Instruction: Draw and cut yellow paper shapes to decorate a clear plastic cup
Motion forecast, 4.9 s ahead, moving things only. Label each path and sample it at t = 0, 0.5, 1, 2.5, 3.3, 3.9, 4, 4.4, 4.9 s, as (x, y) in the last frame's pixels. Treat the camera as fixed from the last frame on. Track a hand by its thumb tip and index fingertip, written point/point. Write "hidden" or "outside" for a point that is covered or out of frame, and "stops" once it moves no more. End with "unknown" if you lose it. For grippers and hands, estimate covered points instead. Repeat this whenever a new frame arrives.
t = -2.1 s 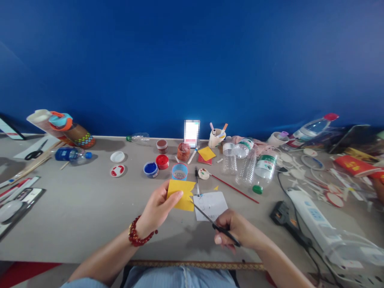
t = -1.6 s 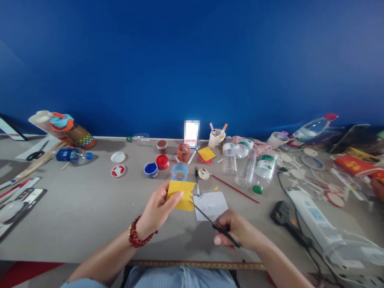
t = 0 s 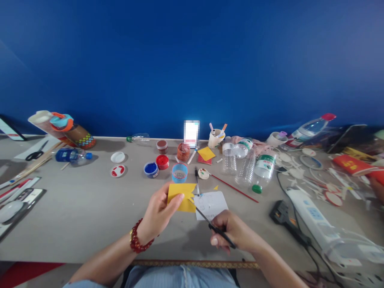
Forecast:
black-handled scissors: (211, 224) (212, 225) (212, 224) (211, 214) (207, 227) (208, 217) (211, 213) (215, 197) (218, 196)
yellow paper sheet: (182, 198) (182, 197) (181, 196) (180, 198) (181, 197) (178, 192) (175, 192) (183, 206) (189, 207)
left hand: (181, 194)/(183, 193) (182, 194)/(183, 192) (181, 194)/(182, 192) (178, 196)/(180, 189) (180, 194)/(181, 190) (179, 192)/(180, 197) (180, 196)/(175, 204) (192, 213)/(182, 223) (181, 201)/(198, 212)
right hand: (210, 242)/(221, 244) (211, 241)/(221, 243) (208, 241)/(223, 244) (206, 227)/(205, 230) (206, 241)/(200, 244) (210, 232)/(201, 235) (208, 227)/(203, 228) (198, 205)/(199, 190) (198, 203)/(202, 195)

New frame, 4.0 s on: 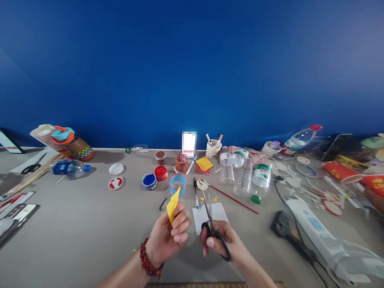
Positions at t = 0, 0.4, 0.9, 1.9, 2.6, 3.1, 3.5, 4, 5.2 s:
black-handled scissors: (211, 226) (213, 209) (216, 208) (216, 209) (216, 215) (219, 218) (216, 218) (217, 244) (220, 247)
yellow paper sheet: (173, 205) (182, 220) (188, 220) (187, 220) (190, 240) (185, 218) (183, 215) (178, 211) (179, 214)
left hand: (179, 208)/(174, 218) (191, 227)/(181, 238) (179, 214)/(197, 226) (185, 220)/(185, 214) (190, 225)/(194, 229) (179, 213)/(175, 214) (186, 216)/(186, 210) (183, 211)/(183, 204) (184, 213)/(185, 206)
right hand: (207, 242)/(202, 244) (197, 218)/(197, 202) (197, 216)/(201, 208) (199, 214)/(201, 209) (198, 221)/(198, 216) (200, 228)/(201, 220) (197, 226)/(198, 220) (220, 264)/(212, 268) (220, 266)/(234, 277)

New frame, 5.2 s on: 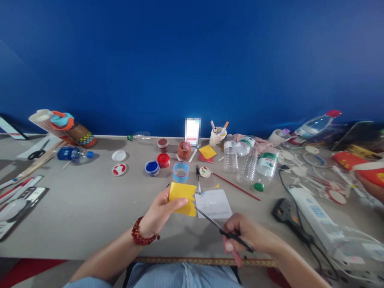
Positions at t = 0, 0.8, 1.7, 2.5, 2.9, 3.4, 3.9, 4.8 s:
black-handled scissors: (222, 230) (223, 229) (221, 224) (224, 217) (217, 221) (215, 221) stops
yellow paper sheet: (182, 199) (183, 199) (183, 197) (181, 189) (183, 192) (184, 196) (187, 196) (187, 197)
left hand: (187, 199)/(188, 192) (188, 199)/(191, 193) (189, 196)/(193, 190) (186, 189)/(186, 183) (186, 191)/(188, 186) (188, 196)/(190, 192) (191, 196)/(193, 196) (191, 196)/(194, 194)
right hand: (222, 247)/(234, 256) (223, 245)/(235, 253) (222, 242)/(235, 246) (223, 236)/(229, 234) (218, 239)/(219, 243) (214, 235)/(218, 244) (212, 233)/(219, 241) (209, 234)/(220, 236)

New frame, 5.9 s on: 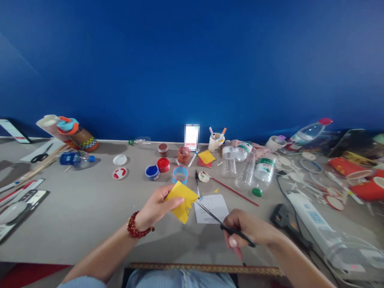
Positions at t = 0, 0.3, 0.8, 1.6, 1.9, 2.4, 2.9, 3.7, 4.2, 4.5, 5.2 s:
black-handled scissors: (224, 226) (223, 224) (221, 227) (220, 228) (219, 228) (218, 228) (218, 228) (218, 226) (214, 200) stops
yellow paper sheet: (182, 201) (181, 206) (183, 209) (184, 210) (184, 211) (185, 211) (185, 212) (185, 205) (188, 202) (190, 204) (194, 206)
left hand: (185, 199)/(189, 197) (187, 203)/(191, 201) (187, 207)/(193, 205) (189, 209)/(194, 207) (191, 208)/(194, 207) (191, 208)/(195, 208) (191, 210)/(194, 208) (187, 202)/(191, 200) (188, 198)/(189, 193) (190, 202)/(194, 196) (193, 205)/(195, 197)
right hand: (228, 243)/(233, 249) (225, 240)/(232, 244) (224, 244)/(232, 252) (221, 244)/(232, 251) (220, 244)/(232, 250) (219, 246)/(233, 250) (220, 247)/(234, 246) (222, 246)/(224, 246) (198, 206)/(199, 204) stops

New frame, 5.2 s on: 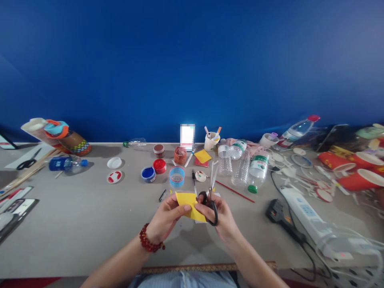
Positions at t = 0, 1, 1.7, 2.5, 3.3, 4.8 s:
black-handled scissors: (210, 198) (212, 230) (209, 230) (204, 229) (203, 226) (207, 223)
yellow paper sheet: (191, 206) (185, 202) (183, 202) (180, 203) (178, 202) (180, 213)
left hand: (190, 206)/(192, 198) (184, 204)/(182, 199) (182, 202)/(180, 197) (181, 202)/(179, 195) (181, 202)/(178, 194) (179, 200)/(176, 207)
right hand: (194, 205)/(198, 207) (207, 247)/(216, 252) (200, 242)/(211, 251) (196, 242)/(209, 250) (194, 238)/(208, 246) (200, 232)/(216, 239)

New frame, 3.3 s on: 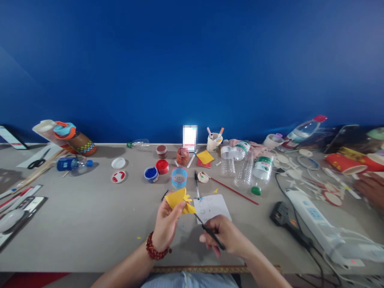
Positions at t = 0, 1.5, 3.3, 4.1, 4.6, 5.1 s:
black-handled scissors: (206, 227) (209, 224) (209, 196) (206, 212) (191, 218) (189, 218)
yellow paper sheet: (181, 202) (182, 213) (185, 206) (184, 209) stops
small yellow paper cutout: hidden hidden (193, 202) (180, 196) (184, 201) (181, 199)
left hand: (183, 202)/(181, 195) (182, 200)/(178, 207) (185, 211)/(184, 209) (178, 197)/(176, 199) (184, 205)/(182, 208) (181, 202)/(180, 205)
right hand: (196, 238)/(211, 247) (203, 233)/(218, 241) (196, 200)/(200, 197) (198, 215)/(201, 216) (187, 223)/(191, 227) (194, 222)/(192, 213)

